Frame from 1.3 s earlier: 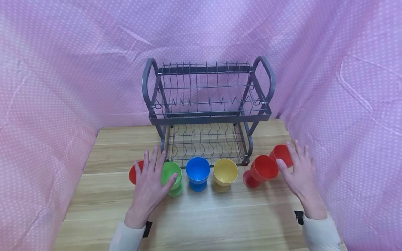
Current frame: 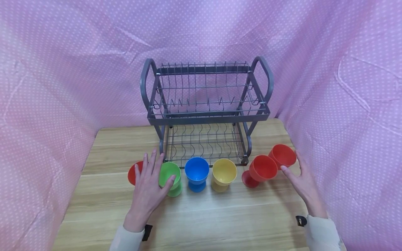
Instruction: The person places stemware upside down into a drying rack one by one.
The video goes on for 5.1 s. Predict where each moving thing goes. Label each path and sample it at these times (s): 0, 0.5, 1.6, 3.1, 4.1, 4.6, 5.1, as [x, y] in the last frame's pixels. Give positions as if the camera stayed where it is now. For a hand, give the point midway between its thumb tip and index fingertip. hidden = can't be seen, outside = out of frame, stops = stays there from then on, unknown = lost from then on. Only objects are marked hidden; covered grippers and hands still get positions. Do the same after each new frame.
red plastic wine glass: [279, 158] [279, 158] [283, 159] [291, 159] [243, 162] [225, 166] [220, 169]
left hand: [166, 167] [166, 169] [165, 170] [174, 168] [185, 166] [188, 164] [193, 166]
right hand: [291, 159] [289, 159] [285, 162] [295, 160] [245, 164] [225, 171] [215, 174]

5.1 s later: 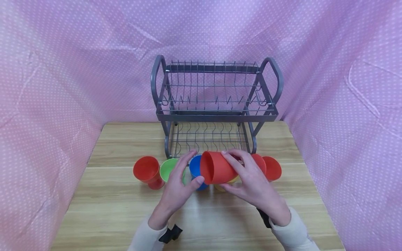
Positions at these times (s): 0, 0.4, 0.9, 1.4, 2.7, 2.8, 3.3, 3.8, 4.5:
red plastic wine glass: [227, 167] [227, 167] [226, 167] [222, 163] [212, 152] [211, 151] [215, 152] [217, 151] [224, 150]
left hand: [199, 163] [204, 166] [205, 167] [202, 164] [183, 155] [183, 155] [185, 154] [188, 155] [198, 157]
right hand: [221, 173] [217, 173] [215, 173] [216, 171] [248, 154] [246, 153] [232, 155] [225, 156] [227, 151]

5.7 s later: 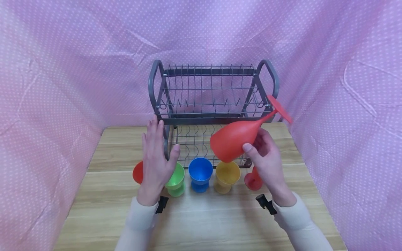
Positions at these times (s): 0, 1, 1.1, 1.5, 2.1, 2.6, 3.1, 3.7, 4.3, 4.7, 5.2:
red plastic wine glass: [244, 135] [258, 107] [259, 103] [265, 87] [263, 66] [253, 66] [248, 71] [244, 77] stops
left hand: [167, 133] [168, 128] [168, 128] [168, 128] [168, 128] [168, 129] [168, 129] [168, 129] [168, 129] [170, 132] [174, 143]
right hand: [246, 135] [260, 107] [261, 103] [267, 88] [265, 63] [255, 64] [249, 68] [245, 74] [246, 73] [254, 75] [262, 90]

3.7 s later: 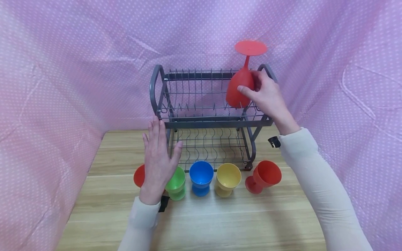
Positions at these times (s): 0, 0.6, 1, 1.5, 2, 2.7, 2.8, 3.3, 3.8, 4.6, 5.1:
left hand: [169, 132] [169, 132] [171, 135] [175, 145] [180, 154] [182, 162] [181, 163] [181, 166] [181, 167] stops
right hand: [244, 78] [246, 77] [253, 78] [261, 93] [275, 116] [289, 146] [289, 150] [283, 168] [274, 177] [268, 178] [272, 176]

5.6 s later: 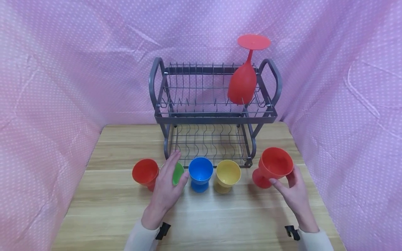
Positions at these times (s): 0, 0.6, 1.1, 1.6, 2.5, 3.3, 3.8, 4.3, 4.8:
red plastic wine glass: [273, 167] [260, 161] [241, 161] [229, 163] [224, 166] [225, 166] [222, 163] [221, 160] [217, 156]
left hand: [183, 164] [189, 160] [194, 160] [200, 160] [206, 164] [206, 165] [204, 162] [201, 160] [194, 158]
right hand: [276, 169] [261, 163] [240, 165] [222, 170] [212, 174] [212, 174] [214, 173] [233, 168] [244, 167]

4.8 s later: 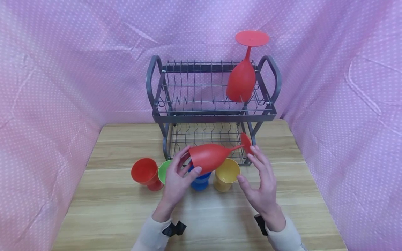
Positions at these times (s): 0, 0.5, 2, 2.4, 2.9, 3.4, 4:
red plastic wine glass: [215, 155] [213, 151] [220, 153] [220, 153] [221, 154] [227, 151] [230, 149]
left hand: [193, 157] [187, 154] [194, 156] [196, 157] [196, 158] [183, 151] [163, 138]
right hand: [243, 166] [241, 170] [224, 157] [224, 155] [225, 155] [230, 152] [232, 151]

